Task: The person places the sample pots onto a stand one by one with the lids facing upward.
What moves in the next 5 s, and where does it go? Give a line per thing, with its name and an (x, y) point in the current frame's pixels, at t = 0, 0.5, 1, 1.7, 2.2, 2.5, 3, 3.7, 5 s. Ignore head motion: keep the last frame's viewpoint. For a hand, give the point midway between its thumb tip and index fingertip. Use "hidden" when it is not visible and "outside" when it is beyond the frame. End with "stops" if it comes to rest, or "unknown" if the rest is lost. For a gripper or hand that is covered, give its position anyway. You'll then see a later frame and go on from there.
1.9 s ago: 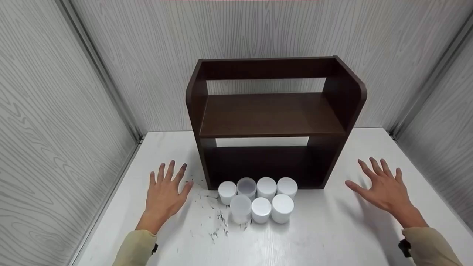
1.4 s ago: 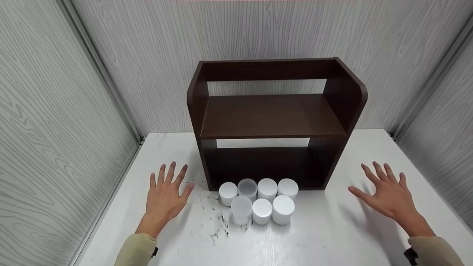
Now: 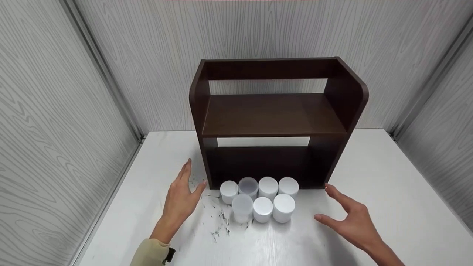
left hand: (195, 167) (200, 163) (203, 158) (204, 156) (205, 155) stops
right hand: (317, 195) (292, 204) (286, 202) (284, 201) (284, 202) (283, 201) (284, 202) (283, 202) (286, 193)

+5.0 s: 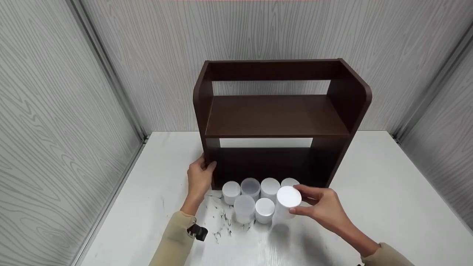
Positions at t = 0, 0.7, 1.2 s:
white plastic sample pot with lid: (287, 202) (283, 169) (277, 145)
right hand: (288, 194) (284, 161) (278, 136)

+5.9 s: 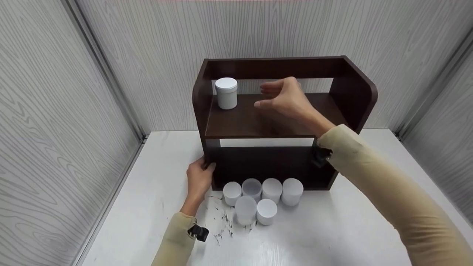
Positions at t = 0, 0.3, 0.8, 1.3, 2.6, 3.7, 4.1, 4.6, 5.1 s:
right hand: (254, 92) (265, 107) (287, 145) (300, 175) (301, 185) (291, 183) stops

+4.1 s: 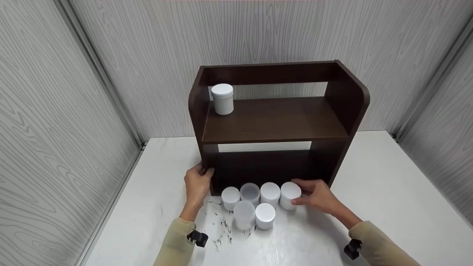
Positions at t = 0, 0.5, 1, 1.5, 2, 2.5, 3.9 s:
white plastic sample pot with lid: (290, 195) (291, 196) (291, 196) (291, 196) (293, 196) (295, 195) (288, 182)
right hand: (288, 187) (289, 188) (289, 188) (290, 188) (291, 188) (293, 187) (286, 173)

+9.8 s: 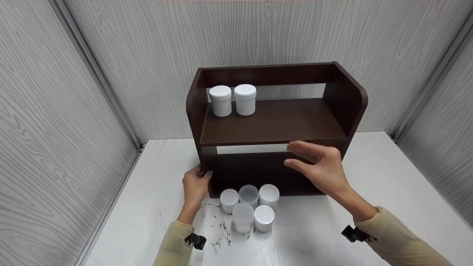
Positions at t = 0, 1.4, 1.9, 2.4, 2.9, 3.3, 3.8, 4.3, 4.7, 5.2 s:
white plastic sample pot with lid: (269, 197) (269, 197) (269, 196) (270, 196) (272, 197) (274, 198) (274, 198) (274, 198) (276, 195) (280, 190)
right hand: (284, 151) (273, 187) (268, 188) (268, 190) (270, 191) (272, 190) (272, 191) (271, 191) (273, 187) (277, 181)

